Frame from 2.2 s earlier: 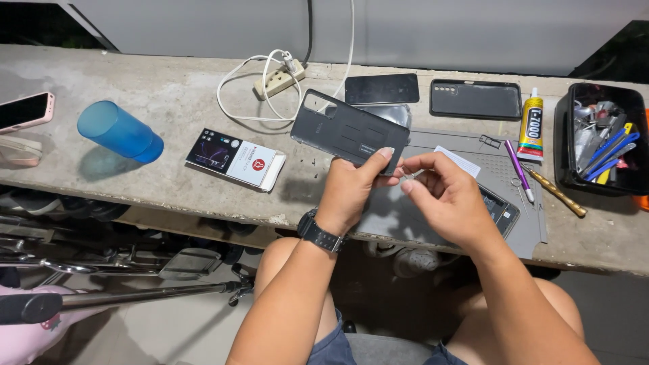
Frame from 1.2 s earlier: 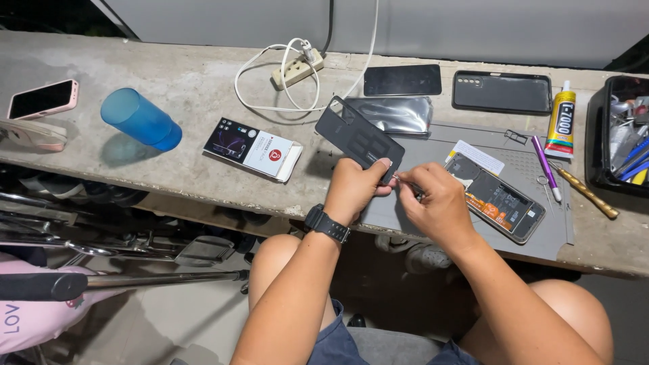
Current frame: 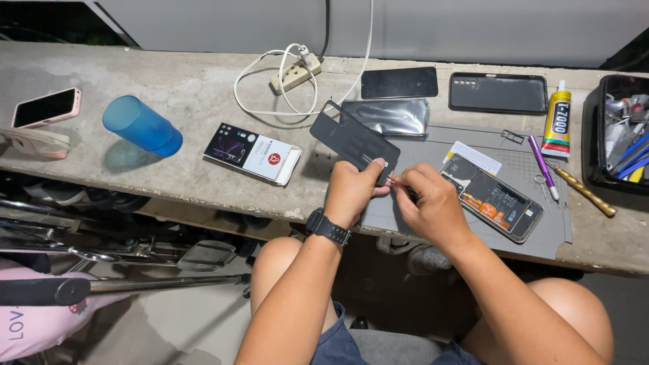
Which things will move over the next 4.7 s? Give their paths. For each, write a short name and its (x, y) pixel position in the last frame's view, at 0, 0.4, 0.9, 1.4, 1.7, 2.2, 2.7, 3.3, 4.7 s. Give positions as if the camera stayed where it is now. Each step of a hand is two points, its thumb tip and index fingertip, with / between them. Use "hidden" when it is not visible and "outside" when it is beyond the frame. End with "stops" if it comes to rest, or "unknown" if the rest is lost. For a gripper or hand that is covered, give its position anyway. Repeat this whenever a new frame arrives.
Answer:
dark gray phone back cover: (355, 141) (353, 140) (352, 140) (351, 140) (351, 140) (351, 139) (351, 138) (374, 128) (380, 129)
thin metal scraping tool: (402, 185) (397, 183) (398, 183) (397, 181) (398, 181) (399, 180) (401, 181) (425, 176) (432, 177)
left hand: (379, 164)/(377, 177) (376, 165)/(374, 177) (377, 162)/(376, 175) (378, 161)/(377, 175) (378, 159)/(378, 173) (379, 159)/(379, 171) (380, 158)/(380, 172) (407, 151)/(409, 164) (415, 152)/(416, 162)
right hand: (397, 183)/(393, 184) (396, 182)/(390, 184) (394, 181)/(390, 179) (394, 181)/(389, 180) (392, 180)/(388, 176) (392, 178)/(392, 173) (392, 180)/(391, 175) (421, 174)/(420, 174) (435, 179)/(429, 175)

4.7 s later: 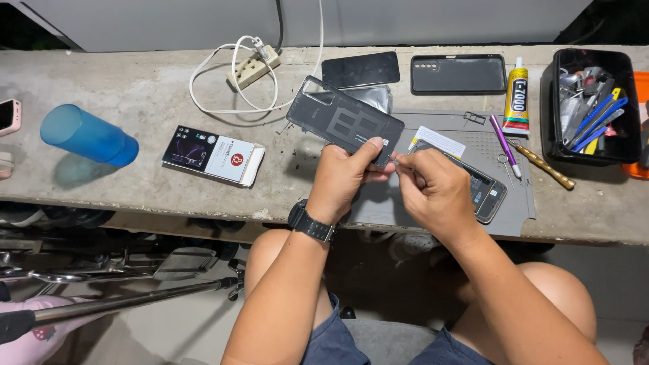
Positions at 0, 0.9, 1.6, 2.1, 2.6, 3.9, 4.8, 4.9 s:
dark gray phone back cover: (345, 120) (327, 122) (330, 115) (331, 116) (325, 119) (318, 119) (351, 113) (349, 114)
thin metal scraping tool: (402, 164) (383, 165) (391, 163) (390, 165) (380, 168) (384, 165) (411, 166) (409, 165)
left hand: (381, 140)/(384, 151) (362, 142)/(370, 153) (371, 133)/(377, 148) (373, 136)/(379, 152) (359, 144)/(362, 160) (359, 133)/(366, 145) (389, 138)/(392, 152) (385, 137)/(389, 152)
right hand: (405, 166)/(398, 163) (385, 165)/(381, 167) (391, 164)/(388, 159) (389, 166)/(390, 162) (378, 167)/(378, 163) (380, 167)/(380, 159) (406, 165)/(407, 162) (405, 165)/(406, 157)

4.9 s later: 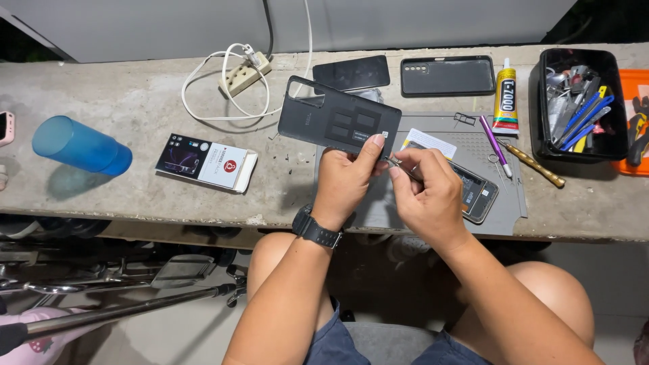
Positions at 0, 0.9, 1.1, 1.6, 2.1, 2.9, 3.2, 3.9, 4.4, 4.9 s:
dark gray phone back cover: (340, 119) (325, 126) (321, 126) (321, 130) (323, 132) (316, 131) (301, 131) (262, 137) (221, 151) (220, 151)
thin metal scraping tool: (401, 167) (387, 166) (385, 162) (385, 161) (386, 158) (391, 154) (383, 166) (351, 168) (323, 170) (326, 168)
left hand: (377, 141)/(381, 155) (365, 146)/(369, 157) (363, 145)/(367, 156) (364, 147)/(368, 154) (368, 147)/(372, 151) (351, 137)/(367, 149) (337, 133)/(352, 142) (296, 137)/(311, 140) (254, 147)/(271, 150) (253, 148)/(270, 151)
right hand: (396, 168)/(398, 160) (383, 164)/(377, 160) (390, 161)/(377, 159) (389, 159)/(379, 157) (392, 158)/(380, 155) (394, 161)/(389, 146) (394, 166)/(386, 167) (357, 170)/(348, 171) (328, 173)/(320, 175) (339, 167)/(338, 176)

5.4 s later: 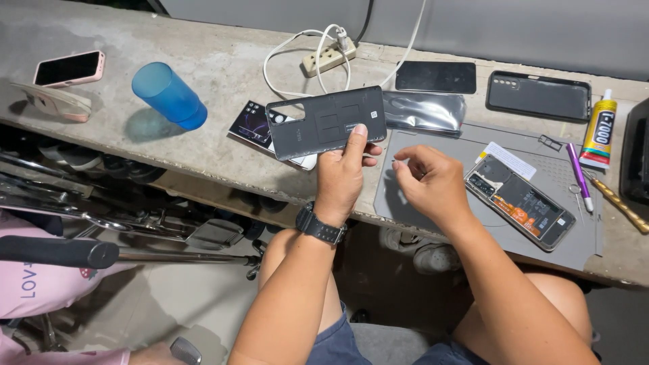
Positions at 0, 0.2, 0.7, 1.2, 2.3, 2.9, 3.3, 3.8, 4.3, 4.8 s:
dark gray phone back cover: (327, 123) (322, 125) (303, 129) (365, 129) (390, 127) (454, 216) (383, 210) stops
thin metal scraping tool: (399, 161) (409, 163) (389, 159) (448, 149) (455, 170) (484, 135) (426, 160) (427, 187) stops
left hand: (360, 130)/(372, 139) (357, 132)/(369, 141) (336, 136)/(349, 144) (402, 136)/(413, 149) (413, 144)/(418, 160) (403, 175)/(424, 152) (397, 181)/(395, 159) (403, 181)/(391, 162) stops
right hand: (400, 162)/(397, 159) (403, 162)/(394, 155) (383, 164)/(379, 152) (455, 161)/(442, 135) (448, 178)/(447, 163) (458, 143)/(455, 135) (420, 163)/(419, 146) (437, 192)/(427, 186) stops

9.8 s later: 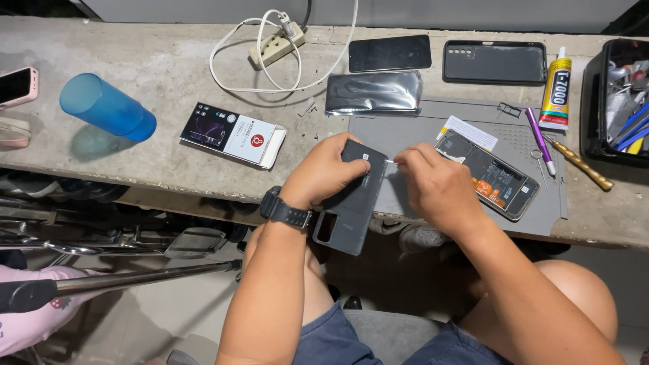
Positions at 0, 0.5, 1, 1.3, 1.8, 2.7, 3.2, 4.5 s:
dark gray phone back cover: (351, 198) (358, 199) (385, 198) (390, 197) (383, 201) (378, 195) stops
thin metal scraping tool: (393, 161) (401, 160) (435, 167) (438, 169) (433, 168) (424, 163) stops
left hand: (362, 164)/(362, 154) (376, 162)/(391, 147) (404, 166)/(419, 151) (411, 165)/(426, 147) (407, 170)/(422, 151) (398, 168)/(415, 146) (397, 168)/(413, 148) (400, 162)/(415, 141)
right hand: (407, 163)/(400, 165) (415, 163)/(407, 170) (438, 164)/(435, 168) (449, 169)/(447, 182) (444, 170)/(435, 170) (438, 170)/(424, 171) (437, 170)/(423, 166) (429, 168)/(421, 163)

